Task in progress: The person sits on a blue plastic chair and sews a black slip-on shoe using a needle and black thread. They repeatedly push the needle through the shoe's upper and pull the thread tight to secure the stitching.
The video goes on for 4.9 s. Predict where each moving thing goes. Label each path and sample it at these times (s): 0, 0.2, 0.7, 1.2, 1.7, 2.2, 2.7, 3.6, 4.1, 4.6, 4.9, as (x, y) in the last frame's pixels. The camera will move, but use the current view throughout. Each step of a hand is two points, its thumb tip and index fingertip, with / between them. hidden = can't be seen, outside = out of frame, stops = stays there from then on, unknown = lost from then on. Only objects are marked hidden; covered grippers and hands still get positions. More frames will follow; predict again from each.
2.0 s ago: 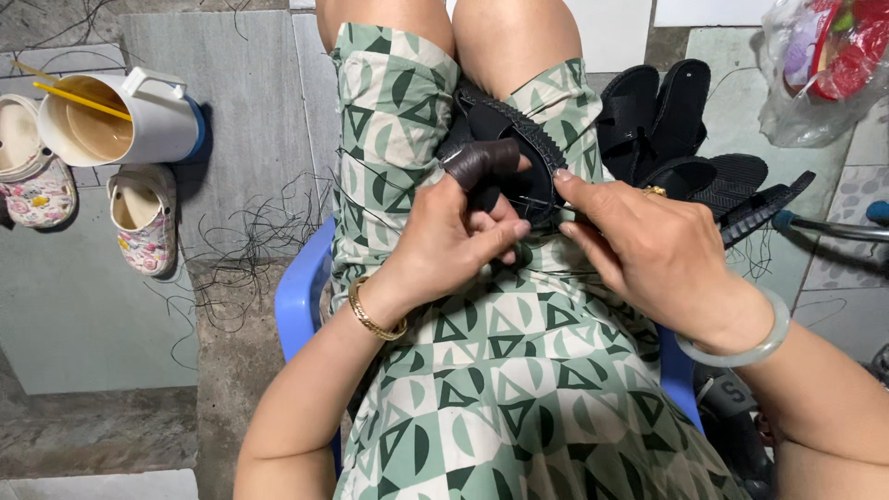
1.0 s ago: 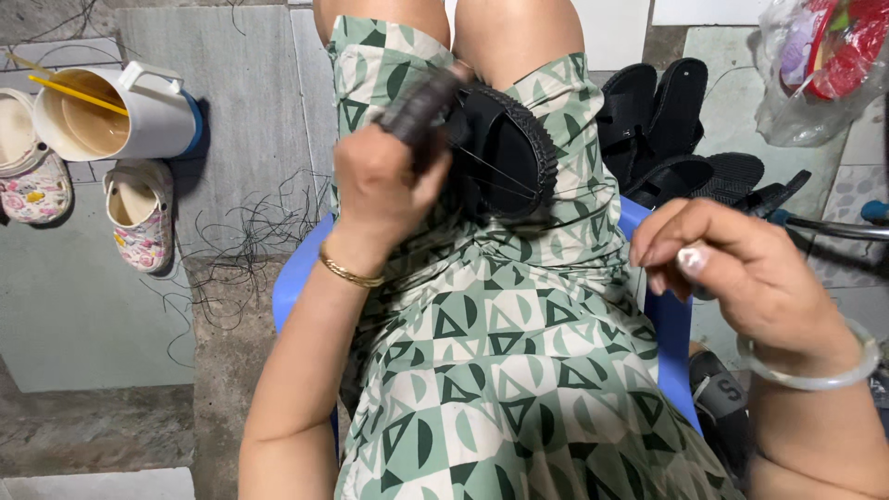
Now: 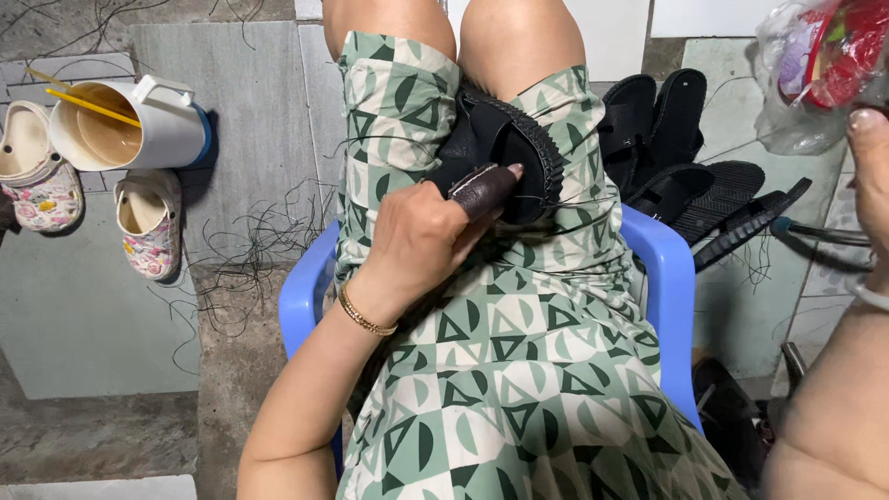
black slip-on sandal: (506, 150) (507, 155) (500, 152) (500, 152) (501, 144) (501, 149) (503, 151) (500, 147) (515, 134) (503, 134) (503, 147)
wooden-handled sewing awl: hidden hidden (641, 265) (670, 124) (573, 169) (603, 195) (630, 218) (568, 204) (597, 248) (627, 292) (659, 233)
black sewing thread: (611, 175) (580, 222) (482, 180) (497, 184) (461, 180) (418, 192) (350, 179) (453, 212) (399, 168) (571, 253) (496, 178)
left hand: (487, 208)/(496, 184) (503, 204)/(484, 208) (316, 59)/(340, 95) (251, 167)/(273, 154) (320, 198)/(307, 189) (287, 186)/(276, 162) (548, 221)/(540, 131) (506, 282)/(512, 270) (535, 227)/(538, 153) (522, 193)/(545, 163) (464, 156)/(447, 112)
right hand: (845, 114)/(870, 58) (651, 191)/(649, 138) (650, 183)/(662, 222) (604, 112)/(604, 108) (541, 156)/(529, 126) (621, 243)/(578, 196) (625, 237)/(570, 193) (570, 212)/(564, 167) (610, 238)/(565, 183) (648, 299)/(631, 283) (634, 256)/(630, 228)

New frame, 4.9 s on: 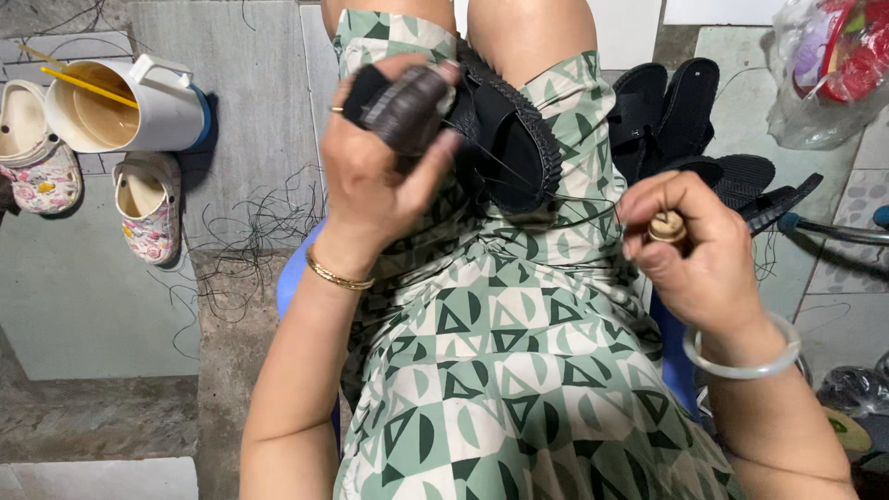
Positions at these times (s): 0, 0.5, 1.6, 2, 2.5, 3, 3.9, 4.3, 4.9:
black slip-on sandal: (506, 133) (520, 150) (498, 134) (499, 129) (498, 132) (504, 129) (508, 129) (508, 129) (500, 116)
wooden-handled sewing awl: (667, 228) (616, 235) (608, 265) (612, 260) (618, 254) (853, 123) (659, 241) (718, 96) (577, 166)
black sewing thread: (497, 167) (574, 187) (566, 218) (605, 174) (504, 177) (609, 162) (519, 183) (500, 182) (458, 190)
left hand: (465, 143)/(448, 95) (540, 132)/(561, 107) (524, 220)/(512, 226) (498, 197)/(513, 161) (547, 302)/(544, 289) (495, 195)/(500, 170) (342, 53)/(364, 91) (243, 139)/(254, 116) (493, 246)/(495, 218)
right hand: (640, 251)/(636, 222) (631, 179)/(621, 195) (620, 201)/(609, 216) (791, 134)/(801, 88) (586, 260)/(548, 230) (803, 97)/(827, 54) (699, 157)/(684, 205) (645, 80)/(637, 86) (548, 153)/(539, 113)

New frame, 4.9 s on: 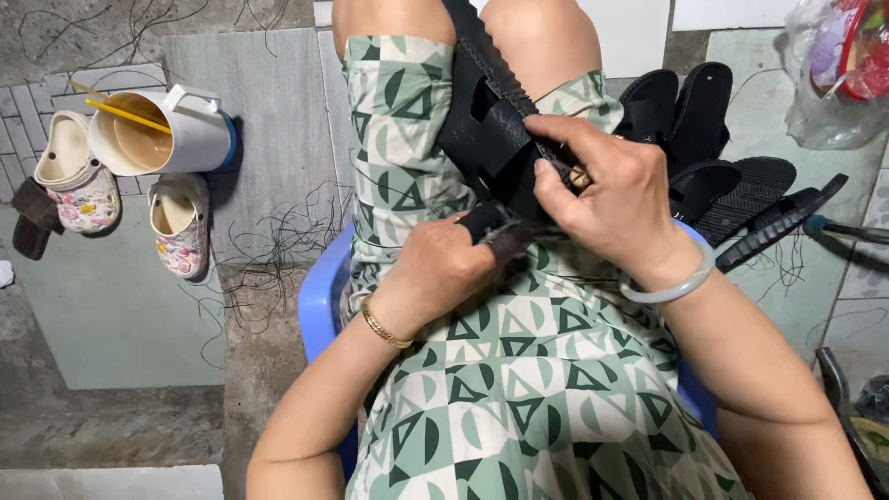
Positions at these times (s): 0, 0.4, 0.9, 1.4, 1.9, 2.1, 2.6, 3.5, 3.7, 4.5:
wooden-handled sewing awl: (572, 172) (602, 200) (635, 232) (604, 231) (575, 230) (571, 234) hidden hidden hidden hidden
black sewing thread: (462, 199) (447, 203) (380, 204) (380, 204) (502, 242) (476, 223) (395, 210) (512, 190) (476, 171) (484, 191)
left hand: (496, 251)/(497, 224) (238, 188)/(223, 165) (546, 224)/(544, 151) (555, 217)/(556, 146) (492, 228)/(488, 202) (512, 307)/(510, 302) (522, 232)/(521, 164) (451, 166)/(457, 149) (418, 156)/(387, 136) (273, 166)/(249, 143)
right hand: (544, 161)/(533, 123) (609, 243)/(588, 190) (604, 254)/(573, 210) (607, 246)/(578, 182) (569, 234)/(566, 182) (572, 232)/(564, 185) (599, 236)/(567, 185) (669, 279)/(637, 288) (622, 246)/(623, 225) (806, 136)/(829, 93)

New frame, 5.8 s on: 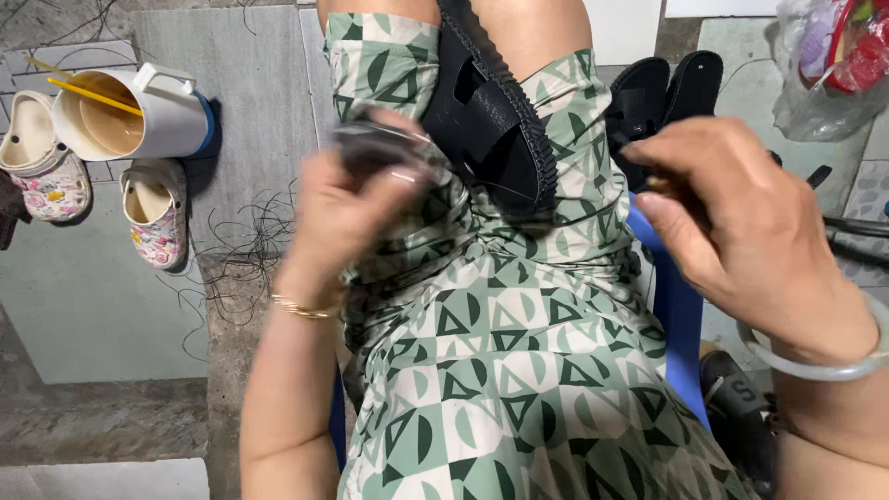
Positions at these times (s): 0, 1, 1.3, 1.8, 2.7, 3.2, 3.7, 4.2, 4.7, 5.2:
wooden-handled sewing awl: hidden (569, 194) (583, 204) (575, 212) (637, 214) (571, 201) (575, 206) (620, 246) (664, 285) (624, 215)
black sewing thread: (483, 183) (367, 175) (410, 212) (388, 209) (362, 154) (362, 154) (403, 177) (571, 214) (565, 241) (539, 224)
left hand: (412, 170)/(418, 159) (551, 208)/(546, 129) (507, 238)/(497, 226) (510, 224)/(510, 165) (548, 216)/(538, 137) (546, 216)/(539, 140) (496, 216)/(509, 200) (526, 228)/(493, 200) (447, 158)/(458, 131) (514, 196)/(466, 222)
right hand: (641, 202)/(638, 154) (570, 208)/(583, 193) (569, 218)/(588, 173) (566, 218)/(558, 174) (628, 227)/(578, 189) (569, 210)/(579, 192) (568, 215)/(561, 173) (655, 246)/(607, 183) (669, 282)/(632, 275) (591, 211)/(590, 218)

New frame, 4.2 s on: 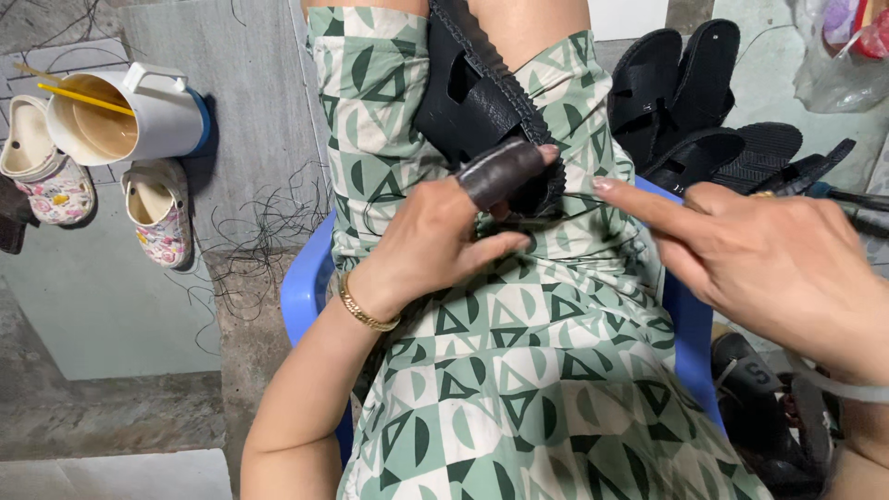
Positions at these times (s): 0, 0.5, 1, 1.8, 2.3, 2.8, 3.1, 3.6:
black slip-on sandal: (486, 111) (497, 105) (484, 105) (490, 91) (482, 105) stops
wooden-handled sewing awl: (624, 247) (672, 287) (627, 219) outside (672, 229) (717, 216) (678, 206) (636, 194)
black sewing thread: (572, 211) (566, 241) (538, 224) (655, 155) (580, 189) (593, 180) (367, 158) (350, 159)
left hand: (525, 229)/(489, 200) (440, 156)/(449, 128) (511, 195)/(461, 223) (503, 205)/(516, 168) (338, 100)/(373, 118) (547, 222)/(504, 208) (200, 149)/(184, 126) (547, 217)/(533, 124)
right hand: (663, 243)/(611, 177) (677, 284)/(638, 276) (591, 216)/(591, 222) (838, 108)/(845, 65) (679, 188)/(651, 216) (646, 191)/(647, 189) (637, 213)/(583, 166) (665, 210)/(572, 174)

